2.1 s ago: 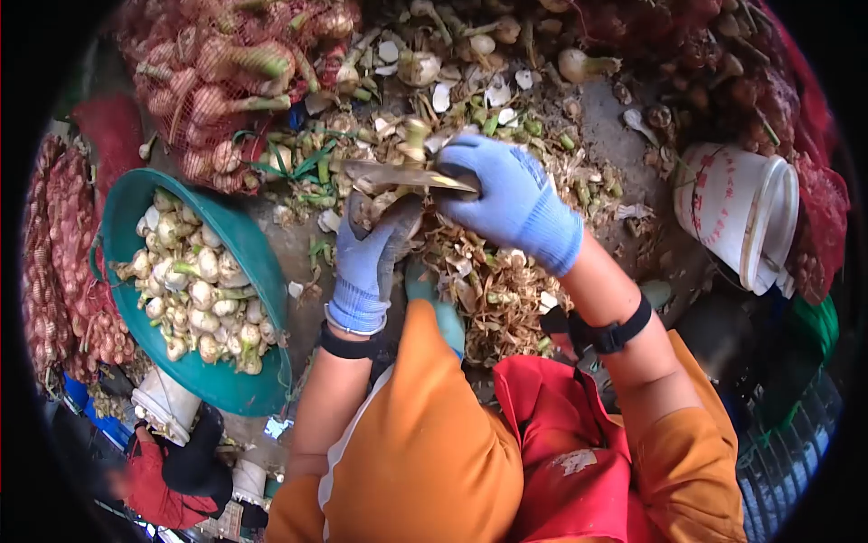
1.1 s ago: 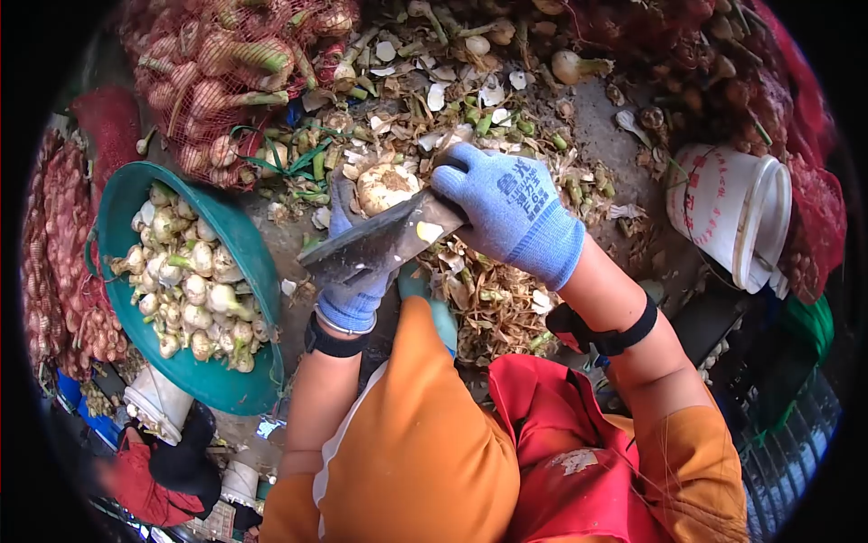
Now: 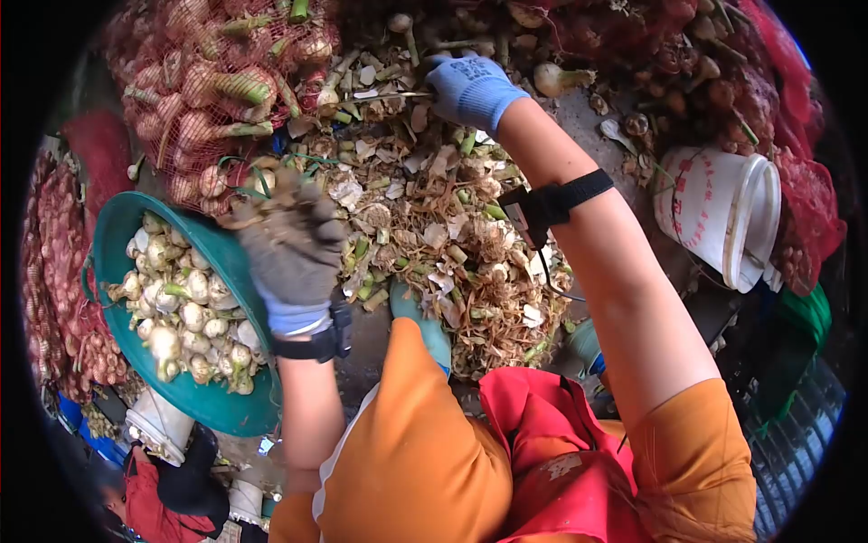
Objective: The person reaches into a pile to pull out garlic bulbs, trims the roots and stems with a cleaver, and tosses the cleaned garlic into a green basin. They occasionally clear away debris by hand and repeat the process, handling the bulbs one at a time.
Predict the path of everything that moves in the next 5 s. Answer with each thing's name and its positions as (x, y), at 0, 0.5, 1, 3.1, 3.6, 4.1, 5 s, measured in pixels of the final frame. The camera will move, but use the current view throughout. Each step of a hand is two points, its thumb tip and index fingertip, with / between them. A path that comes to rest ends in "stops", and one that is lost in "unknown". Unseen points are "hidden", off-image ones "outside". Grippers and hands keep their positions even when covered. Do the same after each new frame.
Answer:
steel cleaver: (387, 95) (397, 231) (463, 171) (376, 236) (380, 215) (367, 248) (435, 101)
white garlic bulb: hidden (381, 215) (420, 274) hidden hidden hidden hidden
tan-skinned garlic bulb: (474, 58) (474, 58) (474, 58) (378, 200) (373, 206) (380, 210) (393, 218)
left hand: (242, 209)/(285, 179) (407, 247)/(389, 207) (441, 283)/(399, 222) (398, 240)/(375, 201) (401, 233)/(381, 202) (398, 239)/(391, 207) (416, 242)/(366, 183)
right hand: (430, 103)/(434, 90) (451, 222)/(452, 195) (468, 194)/(475, 184) (447, 222)/(443, 195) (439, 209)/(439, 186) (439, 227)/(432, 199) (416, 180)/(411, 183)

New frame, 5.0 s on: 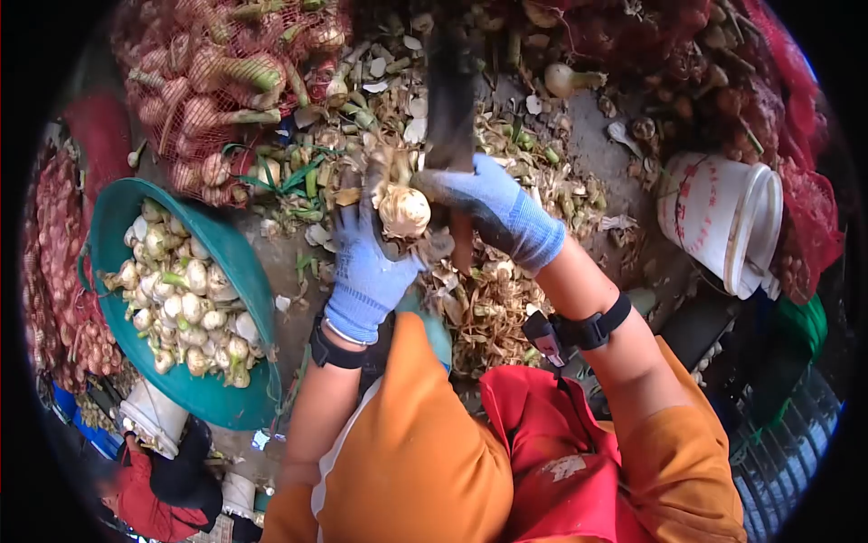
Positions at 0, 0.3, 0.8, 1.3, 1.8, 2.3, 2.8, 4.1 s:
steel cleaver: (450, 95) (360, 192) (381, 69) (525, 121) (654, 103) (601, 202) (729, 279) (568, 185)
tan-skinned garlic bulb: (403, 212) (366, 217) hidden hidden hidden hidden hidden hidden
small garlic bulb with thin stalk: (422, 23) (422, 23) (422, 23) (392, 203) (404, 206) hidden hidden hidden
left hand: (423, 238)/(375, 175) (370, 218)/(367, 191) (225, 182)/(286, 143) (397, 219)/(365, 184) (389, 212)/(382, 191) (546, 209)/(552, 220) (589, 163)/(618, 129) (485, 213)/(446, 168)
right hand: (428, 174)/(421, 177) (427, 194)/(430, 178) (413, 83)/(417, 65) (503, 179)/(511, 178) (631, 133)/(634, 125) (589, 246)/(589, 221) (719, 284)/(729, 276) (580, 219)/(583, 211)

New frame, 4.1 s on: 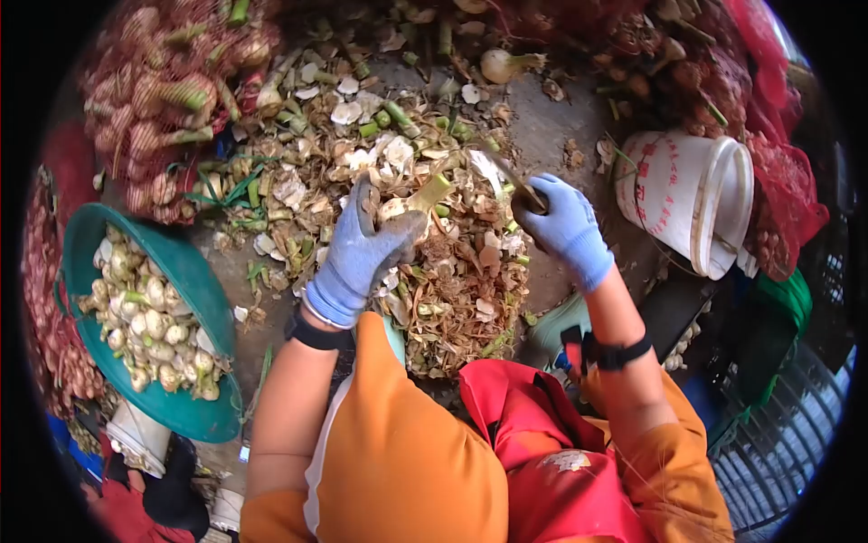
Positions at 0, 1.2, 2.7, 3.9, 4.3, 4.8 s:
steel cleaver: (505, 172) (449, 79) (412, 94) (314, 115) (292, 250) (173, 289)
garlic bulb with thick stalk: (397, 213) (233, 273) hidden hidden hidden hidden
large garlic bulb with stalk: (498, 65) (498, 65) (375, 251) hidden hidden hidden
tan-skinned garlic bulb: hidden hidden hidden (280, 165) (284, 204) (257, 363)
left hand: (405, 209)/(371, 167) (215, 295)/(251, 244) (362, 273)/(342, 205) (293, 192)/(273, 155) (328, 241)/(275, 178) (281, 383)/(219, 322)
right hand: (519, 207)/(523, 198) (469, 113)/(476, 102) (408, 165)/(408, 164) (311, 170)/(314, 150) (361, 204)/(342, 176) (260, 377)/(254, 349)

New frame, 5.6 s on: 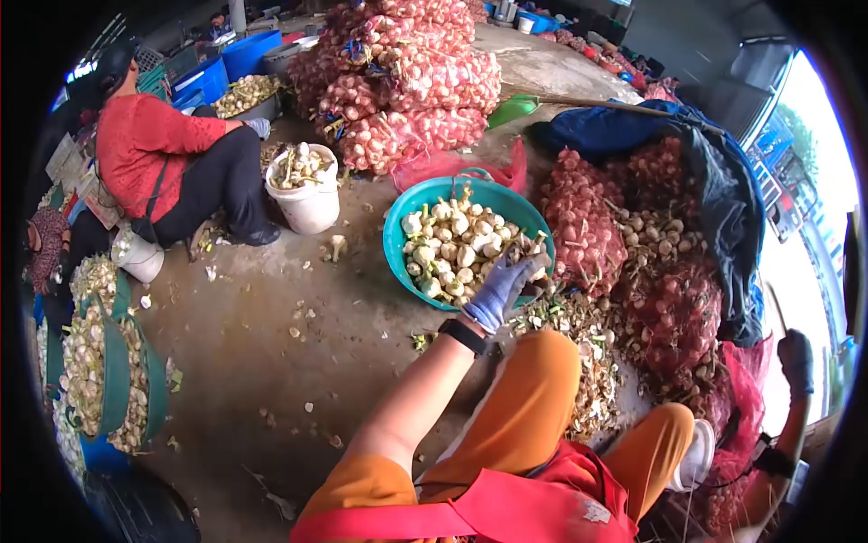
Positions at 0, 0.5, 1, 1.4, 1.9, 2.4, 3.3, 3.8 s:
steel cleaver: (776, 307) (762, 298) (667, 333) (627, 335) (612, 334) (619, 317) (604, 328) (604, 335)
tan-skinned garlic bulb: (532, 261) (523, 224) hidden hidden hidden hidden hidden hidden
tan-skinned garlic bulb: hidden hidden (604, 303) (604, 303) (604, 303) (604, 303) (583, 340) (593, 340)
left hand: (542, 256)/(543, 250) (534, 236)/(528, 220) (600, 299)/(599, 290) (608, 342)/(611, 331) (606, 336)/(599, 336) (610, 344)/(608, 329) (603, 339)/(601, 327) (618, 336)/(610, 324)
right hand: (783, 346)/(785, 344) (771, 318)/(772, 320) (673, 346)/(677, 344) (629, 349)/(628, 354) (623, 343)/(625, 335) (619, 334)/(613, 337) (616, 337)/(616, 333) (611, 341)/(611, 342)

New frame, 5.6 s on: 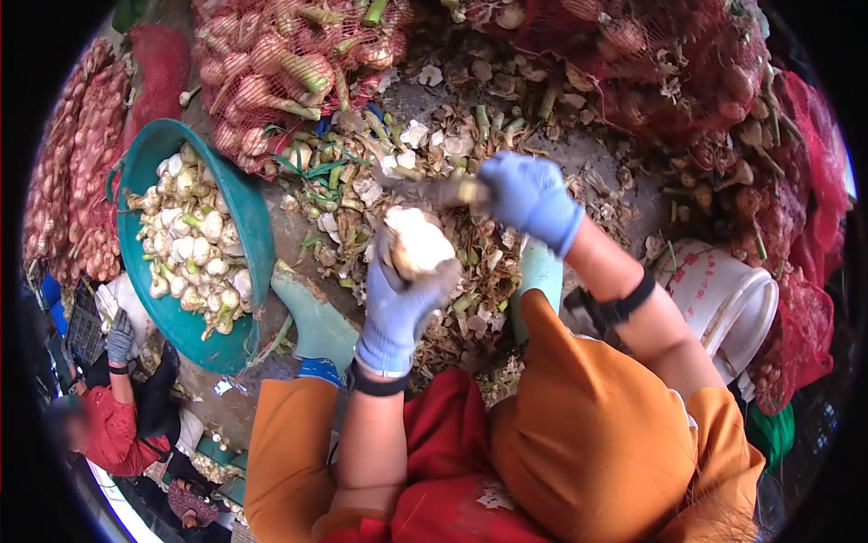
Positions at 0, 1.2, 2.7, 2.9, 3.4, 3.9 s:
steel cleaver: (431, 193) (329, 80) (453, 109) (394, 201) (397, 152) (401, 91)
white garlic bulb: hidden hidden (434, 206) (393, 238) hidden hidden
white garlic bulb: hidden outside hidden hidden outside (356, 172)
left hand: (452, 266)/(419, 218) (334, 181)/(362, 154) (463, 228)/(405, 172) (396, 228)/(387, 199) (237, 214)/(266, 180) (383, 208)/(373, 175)
right hand: (485, 193)/(489, 177) (376, 102)/(370, 73) (453, 177)/(453, 187) (449, 202)/(445, 180) outside (414, 169)/(426, 175)

